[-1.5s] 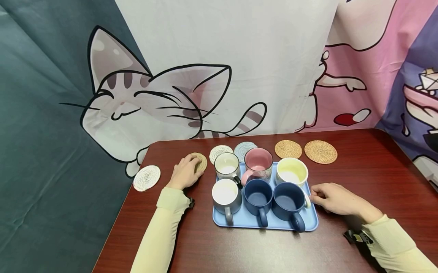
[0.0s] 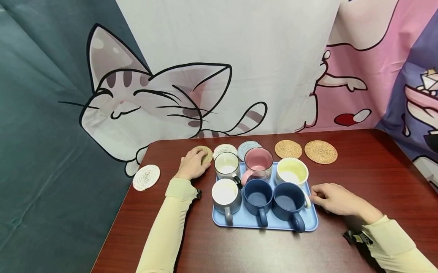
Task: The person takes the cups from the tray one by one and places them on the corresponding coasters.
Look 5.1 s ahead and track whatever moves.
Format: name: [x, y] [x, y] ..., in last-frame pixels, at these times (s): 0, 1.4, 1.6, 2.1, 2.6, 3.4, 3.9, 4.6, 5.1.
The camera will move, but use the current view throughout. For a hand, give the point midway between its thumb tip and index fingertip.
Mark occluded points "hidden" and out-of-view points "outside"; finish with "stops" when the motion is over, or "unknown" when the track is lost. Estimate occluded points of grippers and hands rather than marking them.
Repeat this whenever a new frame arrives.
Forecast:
white woven coaster: [146, 177] [146, 177] [146, 177] [146, 177] [146, 177] [148, 175] [152, 173] [167, 164] [176, 159]
light blue woven coaster: [248, 148] [257, 146] stops
left hand: [207, 157] [212, 157] [212, 156] [196, 162] [165, 170] [151, 178] [155, 177] [169, 169] [179, 163]

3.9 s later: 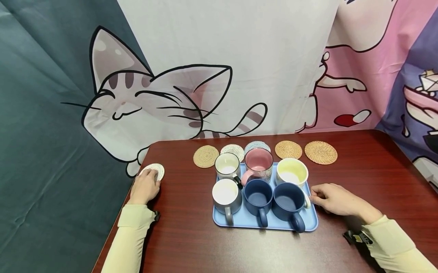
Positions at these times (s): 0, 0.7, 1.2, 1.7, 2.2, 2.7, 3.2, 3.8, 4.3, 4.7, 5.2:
white woven coaster: [153, 173] [168, 165] [177, 159] [181, 158] stops
left hand: [156, 177] [170, 169] [180, 163] [184, 161] [184, 161] [185, 162] [190, 169] [206, 187] [211, 203] [224, 217] [232, 220]

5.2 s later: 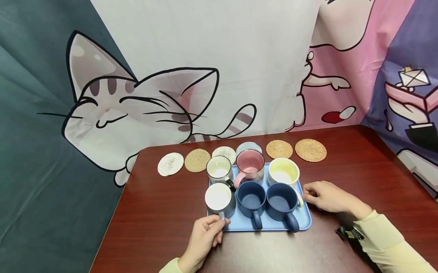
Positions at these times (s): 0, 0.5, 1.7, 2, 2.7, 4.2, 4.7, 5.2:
gray mug with white interior: [220, 201] [220, 202] [221, 205] [220, 205] [214, 201] [169, 153] [166, 155] [166, 157]
left hand: [226, 225] [220, 225] [204, 219] [203, 220] [195, 215] [157, 165] stops

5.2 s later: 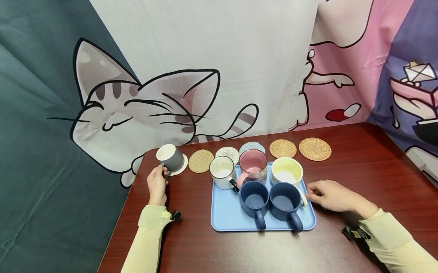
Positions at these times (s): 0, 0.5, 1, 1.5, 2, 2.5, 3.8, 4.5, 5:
left hand: [162, 168] [157, 165] [189, 169] [216, 183] [230, 190] [234, 190] [220, 194] [212, 193] [207, 186]

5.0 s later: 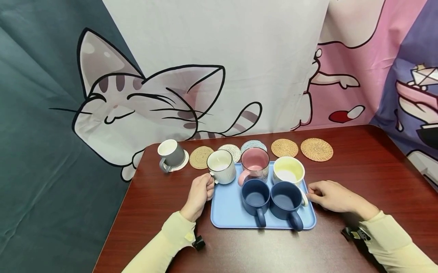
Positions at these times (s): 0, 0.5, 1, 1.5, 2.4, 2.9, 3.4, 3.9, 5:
white enamel mug with black handle: [222, 167] [205, 150] [200, 149] stops
left hand: [208, 182] [199, 166] [194, 163] [194, 163] [195, 161] [189, 158] [188, 158] [198, 159] [237, 179]

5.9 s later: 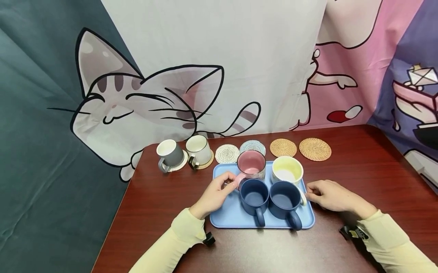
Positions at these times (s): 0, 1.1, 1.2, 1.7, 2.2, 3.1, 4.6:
pink mug: [251, 165] [235, 176] [234, 177] [233, 178] [232, 174] [226, 150] [225, 145]
left hand: [238, 184] [220, 190] [221, 192] [220, 194] [218, 188] [216, 162] [219, 155]

